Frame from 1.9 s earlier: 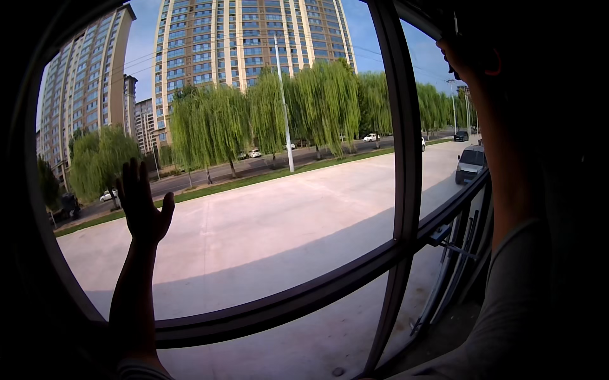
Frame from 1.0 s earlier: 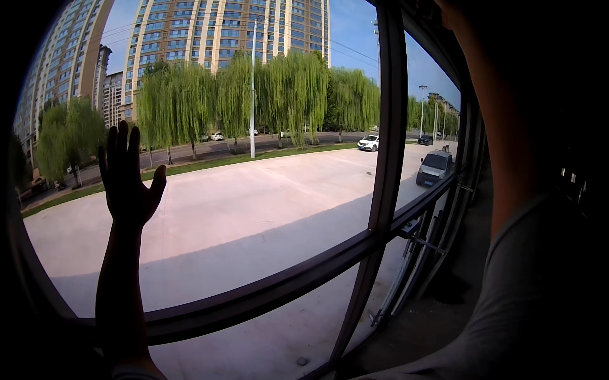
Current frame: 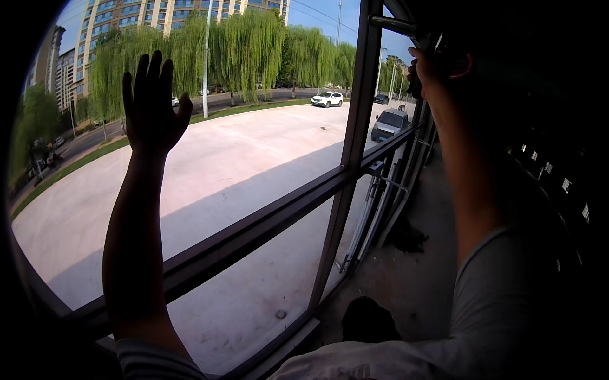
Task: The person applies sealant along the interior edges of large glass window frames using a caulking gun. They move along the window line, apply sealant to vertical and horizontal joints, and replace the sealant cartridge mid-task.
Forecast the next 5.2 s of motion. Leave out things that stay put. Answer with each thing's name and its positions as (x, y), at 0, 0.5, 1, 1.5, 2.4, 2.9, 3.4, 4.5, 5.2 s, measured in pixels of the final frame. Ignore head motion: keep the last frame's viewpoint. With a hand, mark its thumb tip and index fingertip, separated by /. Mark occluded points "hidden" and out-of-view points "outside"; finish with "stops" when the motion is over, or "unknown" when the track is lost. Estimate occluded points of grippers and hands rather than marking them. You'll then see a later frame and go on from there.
black caulking gun with red hook: (415, 32) (410, 95) (411, 120) (399, 187) (397, 206) (399, 193) (395, 204) (418, 348) (414, 295)
left hand: (178, 90)/(170, 56) (173, 92)/(164, 58) (173, 88)/(163, 56) (169, 85)/(160, 53) (169, 80)/(158, 48) (171, 82)/(159, 48) (167, 79)/(155, 48) (166, 87)/(155, 52) (299, 325)/(293, 307)
right hand: (409, 49)/(411, 55) (407, 123)/(408, 136) (404, 149)/(401, 153) (395, 221)/(394, 228) (401, 232)/(401, 236) (422, 213)/(410, 229) (413, 235)/(415, 223) (436, 330)/(433, 334) (412, 308)/(416, 307)

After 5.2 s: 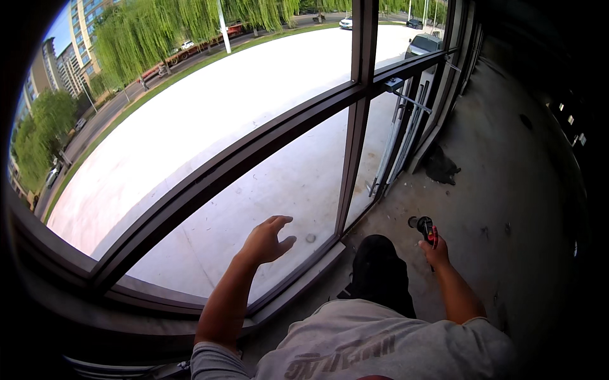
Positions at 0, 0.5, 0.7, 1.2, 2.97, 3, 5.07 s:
black caulking gun with red hook: (425, 227) (328, 276) (294, 286) (288, 318) (262, 313) (261, 314) (268, 364)
left hand: (293, 240)/(290, 221) (301, 299)/(299, 278) (288, 308)/(280, 296) (284, 334)/(274, 325) (266, 327)/(255, 321) (266, 328)/(254, 322) (273, 368)/(267, 366)
right hand: (421, 241)/(426, 242) (351, 289)/(343, 268) (367, 287)/(374, 285) (362, 317)/(379, 315) (359, 313)/(377, 297) (359, 313)/(376, 296) unknown

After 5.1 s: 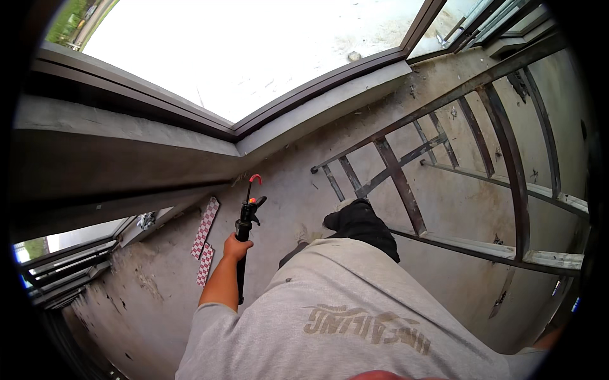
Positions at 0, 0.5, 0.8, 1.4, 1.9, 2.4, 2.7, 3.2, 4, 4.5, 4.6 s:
black caulking gun with red hook: (244, 230) (248, 221) (248, 249) (235, 253) (251, 231) (278, 221) (269, 224) (251, 221) (274, 153) (325, 114) (333, 107)
metal stepladder: (466, 161) (466, 161) (427, 169) (433, 199) (437, 281) (406, 319) (410, 306) stops
left hand: (249, 241)/(239, 235) (255, 231)/(248, 226) (253, 262)/(245, 256) (244, 264)/(238, 261) (256, 244)/(250, 235) (273, 236)/(272, 222) (263, 236)/(263, 224) (250, 235)/(247, 224) (267, 175)/(264, 168) (315, 130)/(311, 125) (324, 122)/(321, 117)

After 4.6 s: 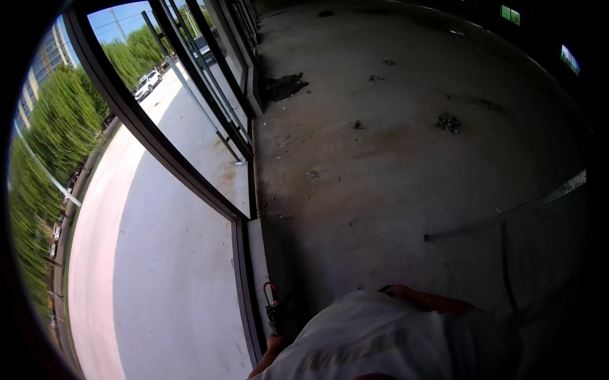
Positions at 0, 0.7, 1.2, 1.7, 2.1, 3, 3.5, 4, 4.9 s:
black caulking gun with red hook: (276, 319) (272, 253) (276, 207) (271, 165) (293, 160) (288, 151) (285, 123) (293, 86) (291, 48)
left hand: (290, 334)/(284, 333) (284, 268)/(278, 271) (284, 219)/(280, 222) (280, 176)/(276, 179) (305, 167)/(300, 172) (298, 154)/(292, 161) (293, 124)/(285, 129) (298, 87)/(289, 90) (292, 42)/(289, 41)
right hand: (381, 298)/(381, 295) (411, 181)/(398, 178) (324, 115)/(318, 113) (319, 60)/(308, 58) (373, 26)/(362, 21) (324, 36)/(314, 37) (332, 86)/(330, 89) (363, 86)/(366, 88) (311, 49)/(309, 50)

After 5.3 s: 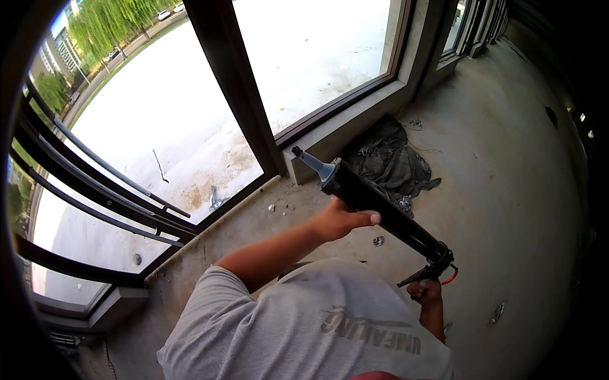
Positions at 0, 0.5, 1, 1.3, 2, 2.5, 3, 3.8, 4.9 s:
black caulking gun with red hook: (385, 212) (390, 201) (396, 161) (417, 166) (425, 169) (405, 177) (408, 168) (395, 130) (344, 76)
left hand: (377, 219)/(381, 197) (350, 171)/(363, 176) (356, 131)/(367, 141) (344, 164)/(342, 170) (301, 211)/(297, 216) (317, 193)/(313, 198) (317, 192)/(312, 197) (392, 99)/(382, 95) (326, 53)/(321, 57)
right hand: (423, 285)/(413, 274) (438, 252)/(427, 242) (429, 203)/(421, 196) (421, 189)/(419, 191) (420, 173)/(418, 175) (410, 188)/(411, 187) (404, 173)/(404, 175) (441, 156)/(430, 159) (401, 115)/(390, 123)

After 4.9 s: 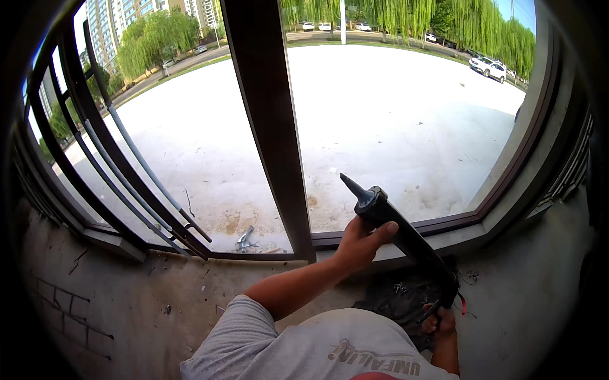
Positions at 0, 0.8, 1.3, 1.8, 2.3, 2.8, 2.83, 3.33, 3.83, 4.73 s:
black caulking gun with red hook: (411, 242) (484, 147) (495, 22) hidden outside outside outside outside outside outside
left hand: (395, 223)/(392, 216) (410, 69)/(434, 76) (470, 48)/(445, 32) (329, 94)/(319, 54) (320, 102)/(316, 67) (326, 110)/(320, 71) (326, 110)/(320, 71) (325, 106)/(321, 69) (323, 106)/(320, 69) (336, 81)/(315, 58)
right hand: (444, 308)/(428, 308) (520, 226)/(497, 217) (549, 127)/(525, 111) unknown

